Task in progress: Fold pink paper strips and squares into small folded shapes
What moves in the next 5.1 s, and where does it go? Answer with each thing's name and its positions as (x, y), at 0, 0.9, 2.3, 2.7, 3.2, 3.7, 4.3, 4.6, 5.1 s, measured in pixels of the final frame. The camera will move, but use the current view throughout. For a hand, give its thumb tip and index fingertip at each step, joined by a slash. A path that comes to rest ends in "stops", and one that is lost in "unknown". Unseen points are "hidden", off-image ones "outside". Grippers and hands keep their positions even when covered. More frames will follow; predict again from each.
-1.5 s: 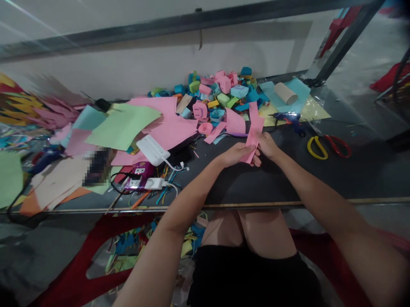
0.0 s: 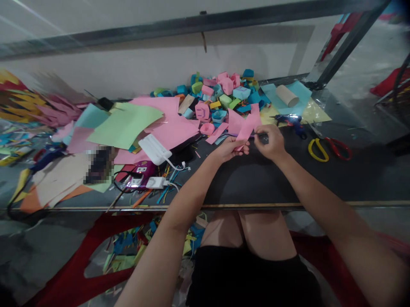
pink paper strip: (245, 132) (247, 138) (249, 130) (261, 123) (252, 134) (248, 137) (247, 134) (243, 128) (245, 138)
left hand: (249, 140)/(248, 145) (244, 147)/(245, 151) (253, 140)/(253, 147) (251, 139)/(243, 122) (244, 137)/(246, 138) (242, 135)/(244, 135) (236, 129)/(236, 129) (229, 125)/(230, 126) (240, 131)/(239, 130)
right hand: (256, 134)/(256, 132) (251, 143)/(246, 146) (259, 127)/(258, 123) (263, 123)/(261, 126) (252, 138)/(253, 135) (258, 138)/(264, 135) (267, 133)/(272, 129) (271, 128)/(272, 122) (248, 138)/(251, 138)

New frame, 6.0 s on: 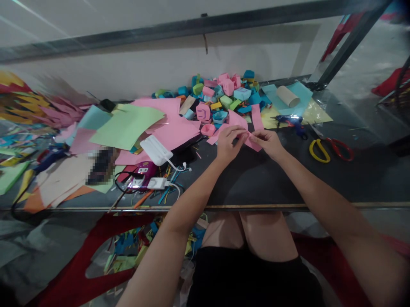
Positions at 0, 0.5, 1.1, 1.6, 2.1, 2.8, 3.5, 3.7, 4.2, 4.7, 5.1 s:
left hand: (246, 135)/(245, 132) (246, 137)/(248, 134) (245, 135)/(246, 137) (245, 132)/(244, 131) (247, 133)/(248, 138) (252, 142)/(250, 148) (254, 145)/(252, 152) (254, 143)/(253, 150) (253, 144)/(250, 153) (254, 147)/(249, 155) (253, 145)/(251, 152)

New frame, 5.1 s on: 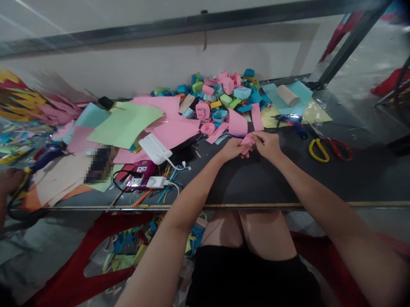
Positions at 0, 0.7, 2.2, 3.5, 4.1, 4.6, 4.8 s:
left hand: (252, 144)/(251, 151) (247, 132)/(241, 143) (247, 131)/(242, 147) (246, 133)/(242, 149) (247, 132)/(243, 147) (246, 132)/(242, 145) (247, 133)/(244, 142)
right hand: (251, 135)/(248, 139) (246, 137)/(248, 148) (248, 135)/(249, 145) (247, 134)/(242, 140) (253, 130)/(252, 144) stops

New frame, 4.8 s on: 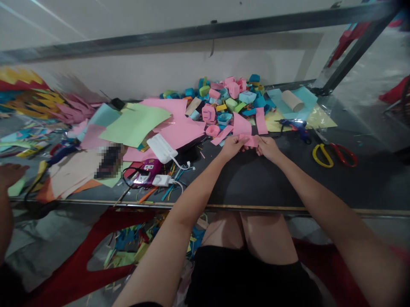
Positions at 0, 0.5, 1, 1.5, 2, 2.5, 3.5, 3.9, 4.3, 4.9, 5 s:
pink paper strip: (249, 141) (250, 140) (250, 140) (250, 138) (250, 129) (252, 140) stops
left hand: (251, 136)/(247, 145) (249, 134)/(247, 145) (250, 135)/(246, 146) (248, 132)/(243, 139) (247, 138)/(245, 143) (245, 143)/(244, 143) (248, 143)/(251, 143) stops
right hand: (255, 134)/(255, 148) (255, 135)/(254, 146) (255, 134)/(259, 147) (252, 137)/(254, 145) (250, 139)/(249, 132) (251, 140)/(249, 141) (256, 144)/(255, 140) (255, 144)/(255, 139) (255, 144)/(255, 141) (257, 145)/(258, 141) (257, 146)/(258, 141)

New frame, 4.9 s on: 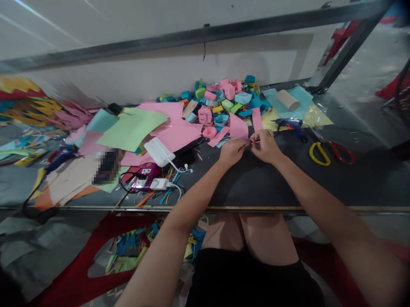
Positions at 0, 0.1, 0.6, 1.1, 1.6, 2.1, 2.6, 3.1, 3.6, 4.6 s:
left hand: (246, 143)/(249, 145) (246, 144)/(249, 145) (245, 142)/(248, 144) (241, 138)/(243, 138) (246, 143)/(247, 143) stops
right hand: (254, 145)/(254, 141) (254, 146)/(255, 141) (254, 144)/(257, 140) (260, 141)/(263, 137) (254, 146)/(257, 141) stops

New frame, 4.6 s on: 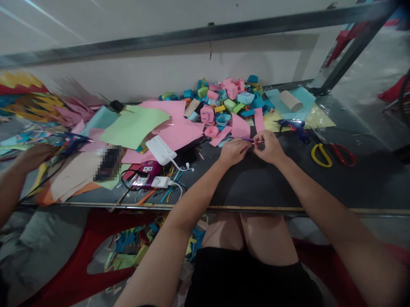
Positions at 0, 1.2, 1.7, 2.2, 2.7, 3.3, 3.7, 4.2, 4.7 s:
pink paper strip: (251, 142) (251, 142) (251, 143) (251, 140) (240, 132) (252, 136) (250, 137) (245, 134) (242, 137)
left hand: (249, 144)/(250, 146) (249, 145)/(250, 146) (247, 143)/(250, 144) (245, 140)/(247, 140) (239, 134)/(239, 136) (246, 138)/(245, 138) (250, 142)/(250, 135) (243, 135)/(244, 130) (239, 131)/(245, 132)
right hand: (257, 146)/(261, 142) (256, 147)/(260, 143) (256, 146)/(261, 141) (261, 143)/(267, 138) (272, 136)/(276, 133) (257, 139)/(255, 135) (254, 140)/(253, 142) (255, 140)/(253, 141) (251, 140)/(249, 143)

